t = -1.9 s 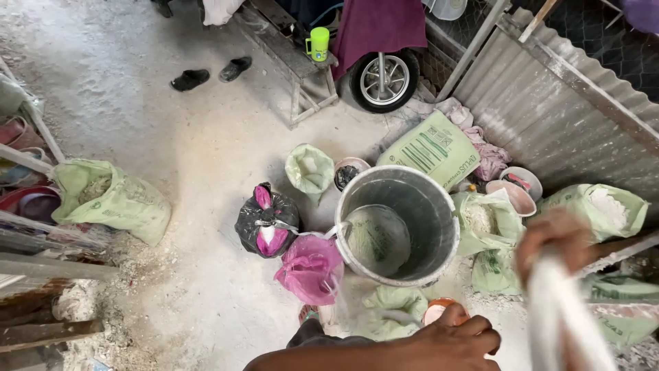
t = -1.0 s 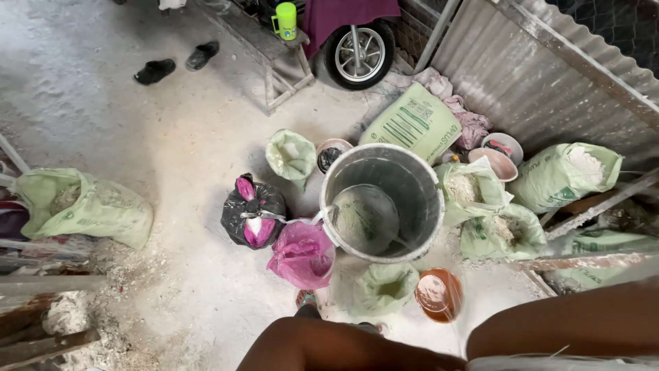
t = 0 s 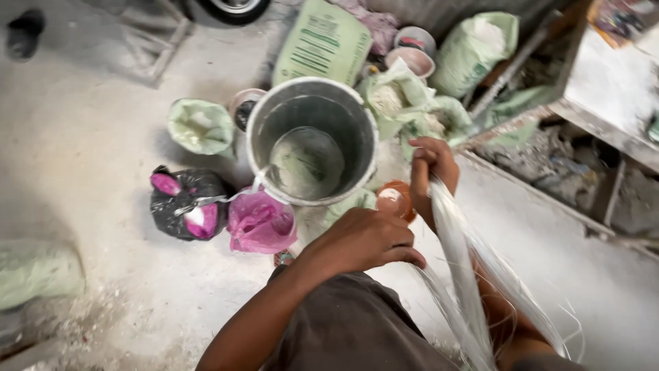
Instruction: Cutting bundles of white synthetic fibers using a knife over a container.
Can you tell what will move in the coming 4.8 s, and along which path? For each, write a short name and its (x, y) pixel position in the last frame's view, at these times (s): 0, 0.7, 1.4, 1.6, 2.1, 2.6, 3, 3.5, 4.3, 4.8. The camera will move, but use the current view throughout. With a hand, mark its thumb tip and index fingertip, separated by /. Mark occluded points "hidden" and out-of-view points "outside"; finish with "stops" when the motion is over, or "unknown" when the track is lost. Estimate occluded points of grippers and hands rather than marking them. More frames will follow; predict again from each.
bundle of long white fibers: (449, 222) (556, 261) (369, 208) (352, 228) (364, 200) (379, 162) (395, 122) (464, 83) (572, 180) (490, 168)
knife with black handle: (198, 204) (198, 204) (198, 204) (198, 204) (230, 180) (238, 199) (225, 66) (323, 117) (336, 35) (399, 66)
left hand: (422, 279)/(401, 267) (365, 244)/(353, 245) (270, 254)/(254, 240) (247, 241)/(237, 241) (229, 204)/(223, 199) (257, 230)/(252, 230) (282, 146)/(288, 142) (331, 150)/(364, 144) (326, 70)/(333, 60) (371, 89)/(372, 87)
right hand: (425, 157)/(417, 147) (554, 116)/(545, 116) (423, 138)/(425, 158) (417, 182)/(422, 200) unknown

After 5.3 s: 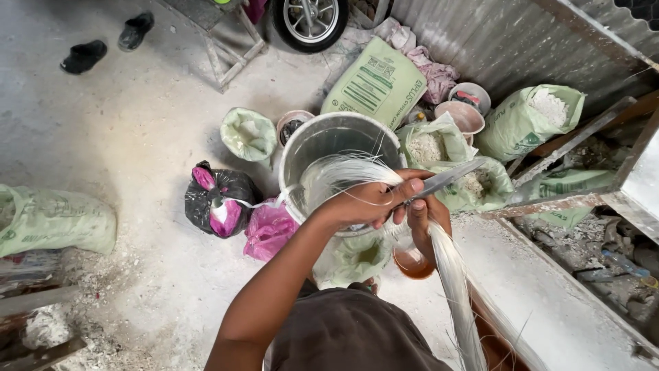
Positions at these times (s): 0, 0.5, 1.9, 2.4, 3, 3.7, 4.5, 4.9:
bundle of long white fibers: (449, 263) (457, 265) (470, 268) (502, 275) (517, 281) (515, 270) (442, 259) (450, 255)
knife with black handle: (424, 188) (418, 161) (372, 141) (315, 108) (302, 106) (298, 113) (412, 124) (411, 145)
left hand: (420, 182)/(432, 177) (406, 162)/(419, 148) (362, 140)/(378, 129) (315, 112)/(336, 103) (294, 102)/(319, 109) (289, 106)/(295, 130) (401, 127)/(408, 146) (398, 140)/(412, 144)
right hand: (426, 203)/(405, 191) (426, 200)/(418, 210) (446, 202)/(438, 219) (481, 214)/(472, 230) (501, 208)/(491, 223) (509, 193)/(519, 183) (396, 200)/(389, 209) (410, 194)/(403, 206)

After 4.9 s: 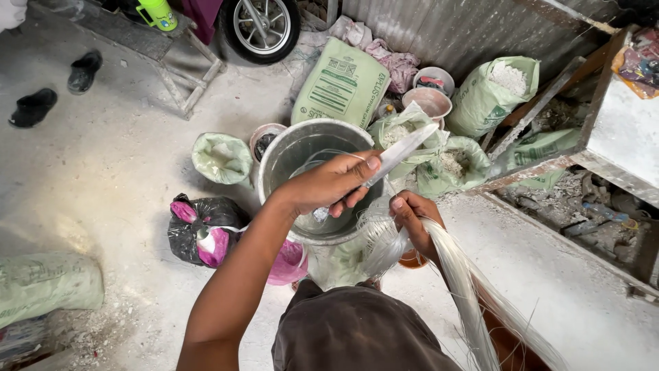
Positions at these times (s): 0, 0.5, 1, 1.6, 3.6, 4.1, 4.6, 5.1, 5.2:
bundle of long white fibers: (449, 258) (450, 262) (465, 236) (477, 209) hidden hidden (581, 245) (457, 246) (453, 245)
knife with black handle: (389, 159) (396, 170) (334, 193) (239, 172) (352, 172) (361, 167) (374, 160) (392, 150) (409, 165)
left hand: (375, 159)/(390, 155) (388, 173)/(398, 163) (335, 190)/(322, 186) (251, 170)/(239, 153) (347, 168)/(358, 156) (346, 190)/(352, 173) (317, 170)/(326, 154) (383, 133)/(405, 124) (403, 148)/(427, 140)
right hand: (398, 203)/(393, 214) (398, 202)/(394, 216) (420, 171)/(413, 180) (441, 131)/(435, 127) unknown

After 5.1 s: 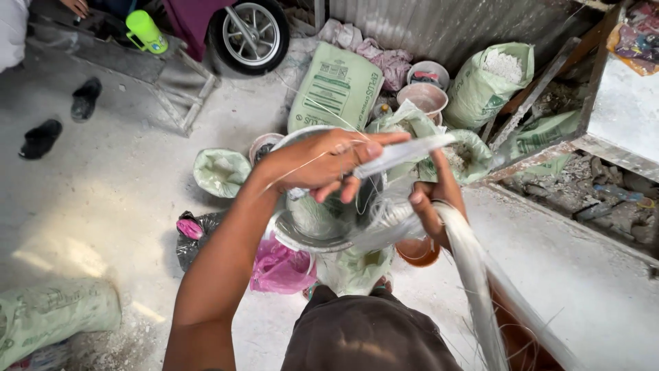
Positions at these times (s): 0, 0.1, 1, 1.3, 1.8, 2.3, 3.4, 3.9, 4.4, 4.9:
bundle of long white fibers: (463, 245) (459, 246) (451, 250) (459, 244) (520, 247) (545, 257) (502, 256) (501, 254) (500, 262) (497, 261)
knife with black handle: (389, 158) (408, 172) (416, 163) (358, 131) (334, 180) (381, 209) (354, 198) (355, 217) (379, 206) (361, 203)
left hand: (379, 142)/(400, 129) (400, 157)/(425, 145) (384, 185)/(419, 150) (349, 148)/(376, 120) (332, 186)/(321, 178) (376, 201)/(395, 218) (353, 205)/(328, 194) (342, 228)/(334, 223) (370, 217)/(363, 215) (352, 213)/(344, 210)
right hand: (417, 190)/(436, 147) (405, 195)/(422, 138) (403, 191)/(397, 209) (410, 184)/(402, 202) (483, 176)/(465, 189) (519, 182)/(495, 194) (462, 190)/(445, 205) (465, 203)/(447, 215) (460, 213)/(444, 223) (457, 207)/(440, 217)

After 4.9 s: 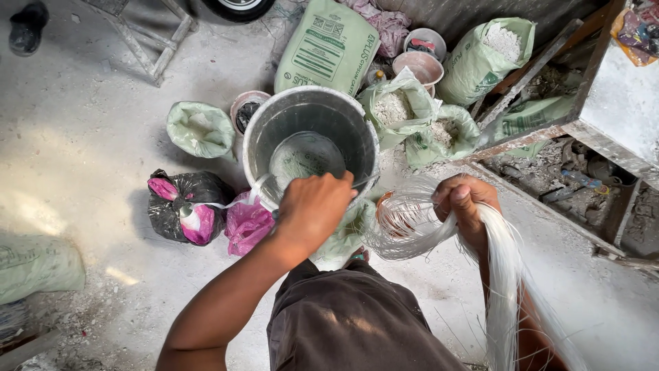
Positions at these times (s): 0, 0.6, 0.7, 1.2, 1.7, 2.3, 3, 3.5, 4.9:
bundle of long white fibers: (501, 249) (477, 244) (475, 245) (496, 250) (520, 233) (570, 241) (512, 267) (524, 263) (527, 249)
knife with black handle: (362, 181) (422, 158) (431, 158) (370, 91) (339, 126) (421, 181) (458, 158) (436, 164) hidden
left hand: (352, 191)/(343, 187) (438, 197)/(429, 153) (445, 196)/(440, 159) (387, 113)/(384, 107) (343, 139)/(345, 149) (409, 167)/(434, 218) (449, 158)/(459, 128) (432, 147)/(441, 125) (327, 200)/(318, 221)
right hand: (466, 192)/(444, 200) (427, 186)/(419, 197) (425, 192)/(417, 195) (443, 192)/(447, 147) (484, 162)/(479, 151) (547, 151)/(525, 163) (474, 210)/(469, 222) (488, 195)/(476, 211) (492, 179)/(481, 194)

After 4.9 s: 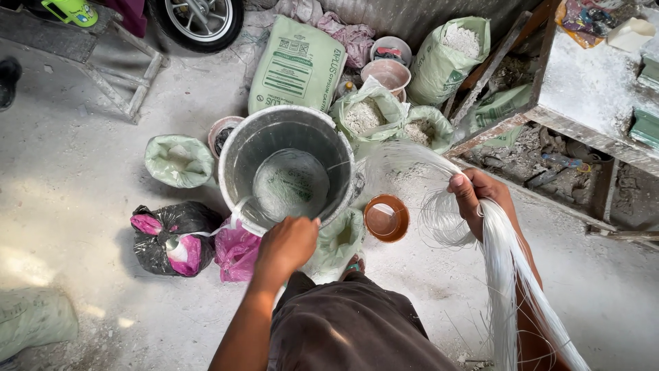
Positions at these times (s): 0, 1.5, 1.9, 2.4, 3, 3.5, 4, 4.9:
bundle of long white fibers: (498, 239) (468, 247) (452, 238) (431, 237) (440, 235) (446, 234) (434, 228) (533, 208)
knife with black handle: hidden (435, 144) (432, 138) (412, 127) (401, 136) hidden hidden (295, 163)
left hand: (306, 216)/(300, 237) (403, 182)/(434, 137) (399, 156)/(447, 138) (384, 140)/(435, 128) (380, 150)/(400, 117) (331, 143)/(351, 119) (402, 158)/(396, 165) (291, 127)/(298, 135)
right hand: (455, 176)/(450, 192) (421, 195)/(409, 209) (410, 185)/(394, 188) (374, 196)/(369, 201) (389, 186)/(386, 205) (399, 185)/(398, 210) (389, 181)/(383, 179) (513, 98)/(475, 113)

